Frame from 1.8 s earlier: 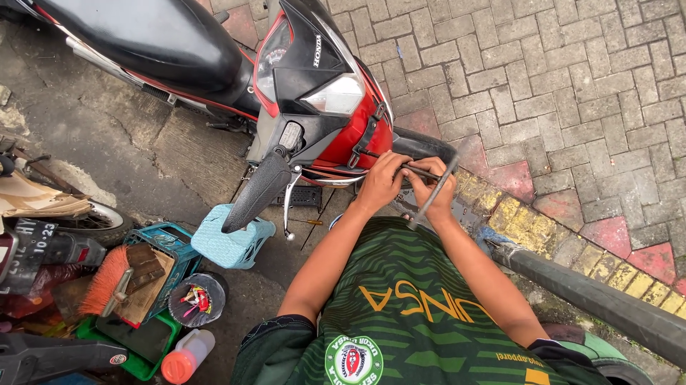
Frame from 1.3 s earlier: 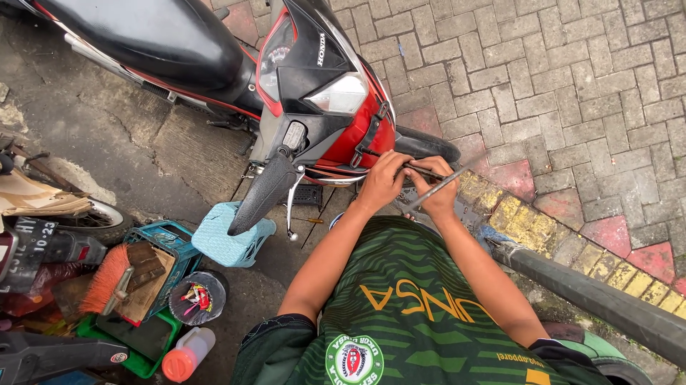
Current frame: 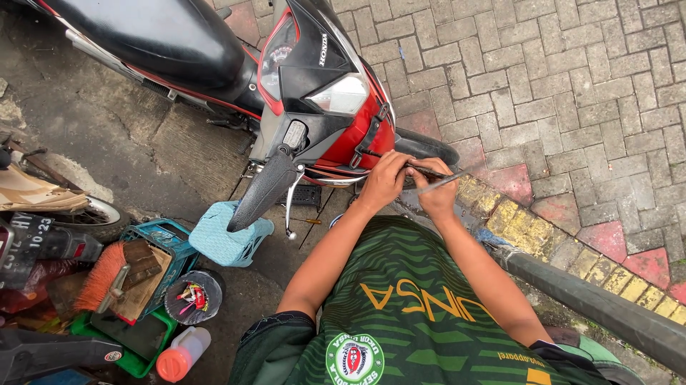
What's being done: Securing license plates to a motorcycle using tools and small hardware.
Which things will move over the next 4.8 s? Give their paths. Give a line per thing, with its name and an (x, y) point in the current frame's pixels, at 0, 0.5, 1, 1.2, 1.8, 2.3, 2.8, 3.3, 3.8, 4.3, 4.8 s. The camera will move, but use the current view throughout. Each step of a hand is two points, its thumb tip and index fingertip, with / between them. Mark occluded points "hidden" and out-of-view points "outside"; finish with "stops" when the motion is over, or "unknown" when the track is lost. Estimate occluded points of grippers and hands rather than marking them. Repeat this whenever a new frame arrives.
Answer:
metal T-handle socket wrench: (421, 169) (420, 167) (419, 165) (420, 164) (420, 165) (422, 166) (426, 165) (420, 182) (423, 191) (438, 200) (449, 187)
left hand: (407, 167)/(413, 159) (408, 166)/(415, 159) (406, 164)/(412, 158) (406, 163)/(414, 157) (405, 163)/(413, 158) (406, 165)/(414, 156) (456, 200)/(431, 159) (449, 200)/(441, 180) (446, 201)/(443, 182) (464, 227)/(436, 213) (422, 247)/(423, 230)
right hand: (408, 166)/(413, 163) (415, 162)/(415, 158) (414, 162)/(413, 154) (413, 160)/(414, 155) (413, 165)/(413, 157) (414, 163)/(416, 160) (415, 169)/(419, 166) (410, 182)/(409, 178) (471, 132)/(437, 118) (434, 134)/(437, 150) (448, 138)/(456, 151)

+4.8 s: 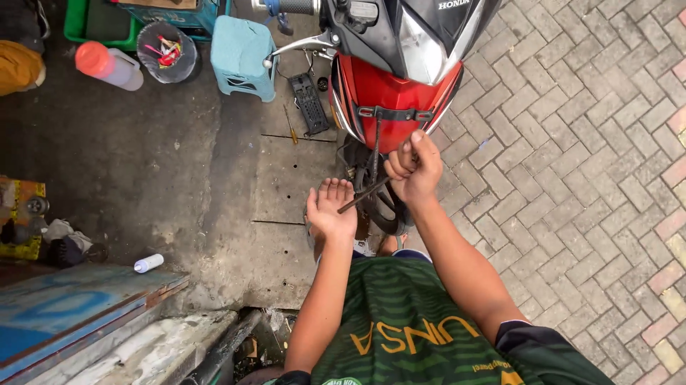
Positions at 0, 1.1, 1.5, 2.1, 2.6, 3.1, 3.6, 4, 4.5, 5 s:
left hand: (311, 189)/(327, 182) (338, 114)/(346, 118) (392, 107)/(400, 114) (389, 178)/(380, 151) (376, 184)/(380, 169) (388, 205)/(389, 212) (355, 186)/(356, 179) (330, 165)/(343, 165) (330, 155)/(344, 159) (327, 148)/(343, 152)
right hand: (416, 134)/(408, 148) (408, 182)/(396, 188) (389, 193)/(375, 201) (377, 188)/(368, 197) (398, 147)/(395, 133) (370, 135)/(380, 160) (427, 146)/(426, 170) (436, 167)/(428, 161) (435, 175)/(414, 197) (433, 183)/(414, 205)

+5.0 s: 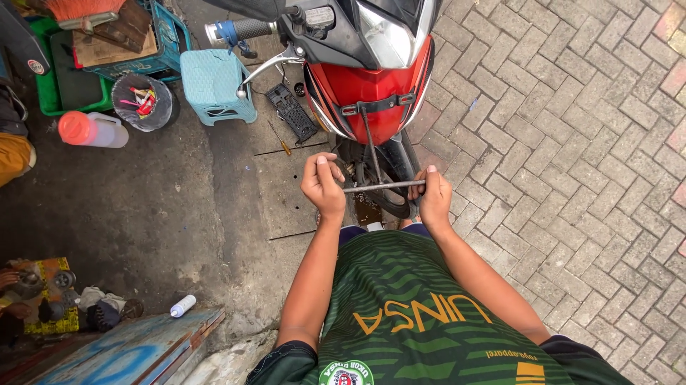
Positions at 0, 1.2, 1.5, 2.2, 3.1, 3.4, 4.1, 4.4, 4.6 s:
metal T-handle socket wrench: (378, 171) (410, 180) (454, 193) (474, 197) (486, 205) (478, 203) (402, 164) (389, 155) (388, 154)
left hand: (320, 158)/(336, 158) (338, 158)/(343, 157) (343, 118)/(332, 114) (340, 108)/(340, 105) (419, 122)/(411, 89) (416, 114)/(413, 93) (340, 122)/(334, 107) stops
right hand: (431, 165)/(418, 192) (421, 199)/(411, 188) (457, 211)/(453, 200) (477, 218)/(477, 206) (490, 230)/(490, 218) (484, 229)/(483, 217) (418, 193)/(414, 177) (409, 183)/(401, 165) (406, 181)/(399, 164)

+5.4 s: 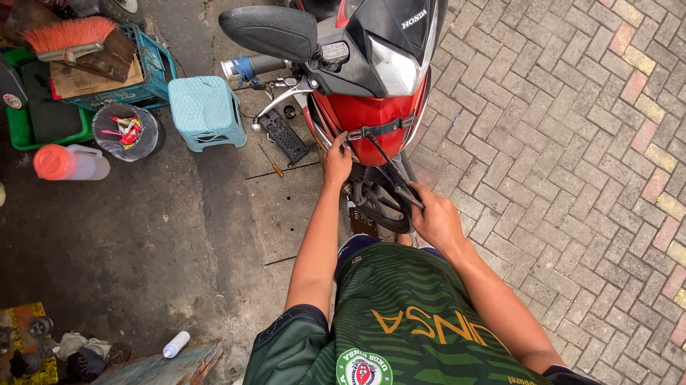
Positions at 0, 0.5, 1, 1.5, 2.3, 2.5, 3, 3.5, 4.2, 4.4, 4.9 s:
metal T-handle socket wrench: (399, 176) (392, 182) (392, 180) (390, 183) (433, 177) (434, 173) (430, 171) (429, 173) (435, 170) stops
right hand: (417, 203)/(412, 186) (405, 211)/(396, 189) (403, 211)/(397, 187) (396, 211)/(392, 188) (437, 187)/(438, 181) (437, 182)/(438, 175) (439, 190)/(437, 180) (442, 193)/(437, 189) (449, 186)/(453, 188) stops

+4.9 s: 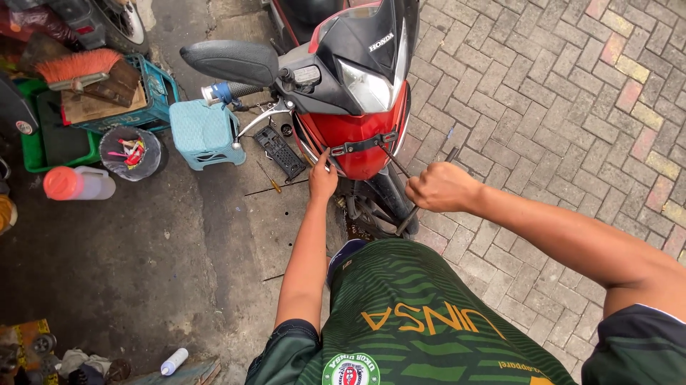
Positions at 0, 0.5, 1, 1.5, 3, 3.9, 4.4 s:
metal T-handle socket wrench: (409, 178) (408, 176) (409, 177) (406, 183) (254, 351) (168, 218) (129, 238)
left hand: (331, 166)/(328, 149) (332, 167)/(327, 148) (331, 166)/(326, 149) (346, 188)/(323, 162) (206, 358)/(210, 367) (138, 208)/(137, 214) (127, 236)/(133, 240)
right hand: (422, 191)/(425, 194) (421, 192)/(428, 192) (419, 191)/(425, 191) (425, 196)/(428, 197) (280, 340)/(293, 342) (198, 222)/(207, 216) (147, 228)/(151, 216)

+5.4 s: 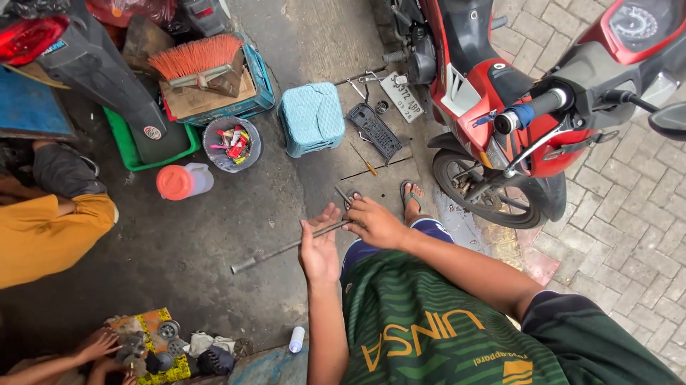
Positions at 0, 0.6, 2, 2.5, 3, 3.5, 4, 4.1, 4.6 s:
metal T-handle socket wrench: (309, 238) (349, 187) (329, 184) (319, 178) (316, 179) (305, 184) (319, 186) (324, 186) (342, 173)
left hand: (302, 223)/(325, 216) (328, 182)/(332, 171) (304, 186)/(311, 173) (295, 176)/(298, 164) (280, 175)/(282, 167) (263, 184)/(268, 182) (298, 174)/(325, 171) (318, 175)/(345, 168) (363, 158)/(382, 155)
right hand: (343, 228)/(351, 224) (425, 175)/(387, 194) (395, 179)/(367, 182) (372, 189)/(358, 191) (370, 185)/(365, 196) (363, 187)/(371, 184) (361, 195)/(352, 192) (365, 196)/(356, 194) (382, 175)/(375, 179)

